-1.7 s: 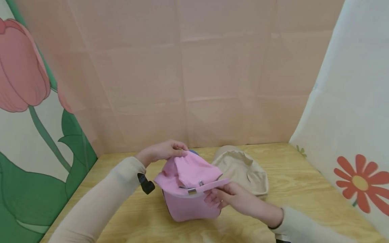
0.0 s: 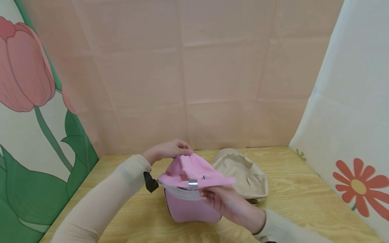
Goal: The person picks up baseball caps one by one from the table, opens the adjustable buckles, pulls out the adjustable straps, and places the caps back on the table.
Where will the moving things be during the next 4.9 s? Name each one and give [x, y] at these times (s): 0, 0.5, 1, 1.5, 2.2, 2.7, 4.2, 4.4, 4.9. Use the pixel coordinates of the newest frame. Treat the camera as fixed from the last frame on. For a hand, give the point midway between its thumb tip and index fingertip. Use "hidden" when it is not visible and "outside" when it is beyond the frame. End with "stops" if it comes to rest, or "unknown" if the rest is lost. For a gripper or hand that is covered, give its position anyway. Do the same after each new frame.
pink baseball cap: [192, 186] [194, 186] [197, 185] [198, 186] [198, 188] [203, 198] [203, 199] [204, 200] [198, 190]
left hand: [202, 154] [203, 155] [208, 178] [209, 178] [209, 178] [207, 176] [198, 159] [197, 158] [203, 149]
right hand: [213, 184] [216, 181] [216, 179] [217, 180] [214, 180] [213, 176] [208, 167] [209, 169] [211, 163]

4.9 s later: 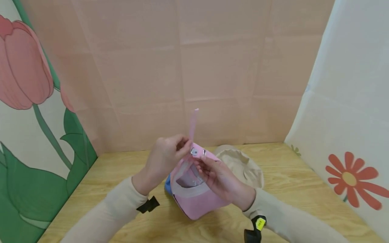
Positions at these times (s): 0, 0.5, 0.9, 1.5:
left hand: [201, 145] [209, 153] [205, 157] [204, 160]

